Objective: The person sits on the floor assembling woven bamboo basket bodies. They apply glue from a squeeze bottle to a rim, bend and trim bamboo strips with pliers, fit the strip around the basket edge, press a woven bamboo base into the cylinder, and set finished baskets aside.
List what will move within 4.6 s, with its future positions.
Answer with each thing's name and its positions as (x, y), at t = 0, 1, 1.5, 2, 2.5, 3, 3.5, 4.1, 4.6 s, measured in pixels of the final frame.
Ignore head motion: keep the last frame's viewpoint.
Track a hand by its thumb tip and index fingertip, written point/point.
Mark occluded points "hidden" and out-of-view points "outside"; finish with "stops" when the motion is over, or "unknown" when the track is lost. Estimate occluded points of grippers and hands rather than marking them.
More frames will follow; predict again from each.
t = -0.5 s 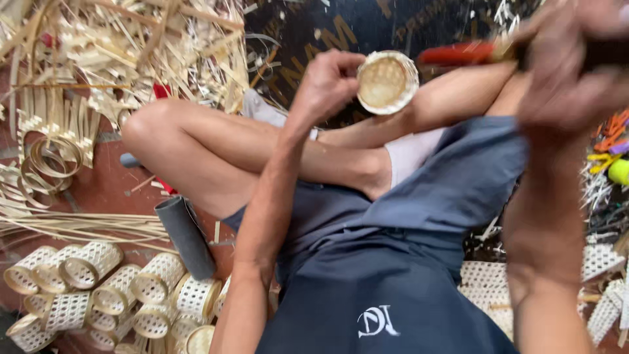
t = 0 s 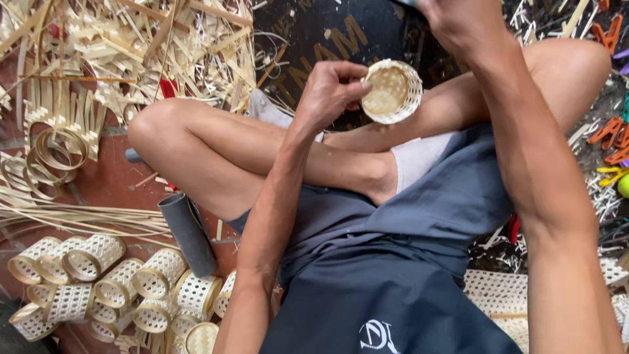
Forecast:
woven bamboo basket: (391, 91) (385, 92) (400, 90) (387, 94) (370, 58) (371, 61) (380, 76) stops
red-handled knife: (485, 51) (438, 24) stops
left hand: (369, 85)/(369, 76) (361, 77)/(371, 55) (378, 117)/(352, 60) (367, 118)/(349, 83) (346, 71)/(340, 61) (346, 71)/(339, 66) (291, 84)/(291, 75) (166, 64)/(165, 56) (219, 82)/(213, 72)
right hand: (421, 19)/(425, 21) (395, 72)/(391, 61) (406, 102)/(409, 90) (380, 129)/(416, 114) (395, 56)/(402, 52) (393, 63)/(400, 59) outside outside outside

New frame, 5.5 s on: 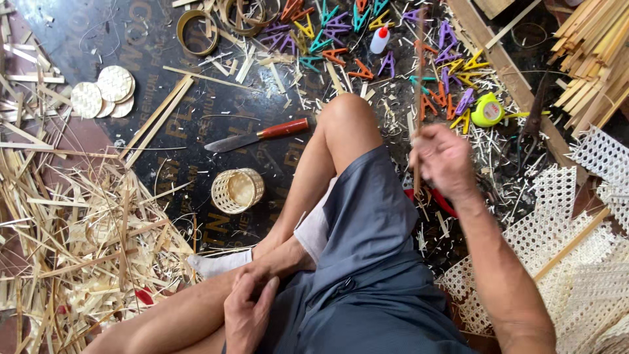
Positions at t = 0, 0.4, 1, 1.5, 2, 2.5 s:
red-handled knife: (258, 136) (258, 136) (258, 136) (258, 136) (258, 136) (260, 111)
thin bamboo strip: (419, 108) (305, 194) (214, 231) (272, 225) (226, 213) (183, 206)
left hand: (265, 282)/(258, 272) (215, 228)/(221, 210) (196, 214)/(207, 212) (259, 190)/(264, 185) (225, 190)/(235, 178) (217, 203)/(222, 194)
right hand: (415, 141)/(413, 141) (340, 223)/(331, 223) (437, 168)/(432, 163) (402, 179)/(398, 174) (471, 159)/(481, 145) (260, 119)/(253, 106)

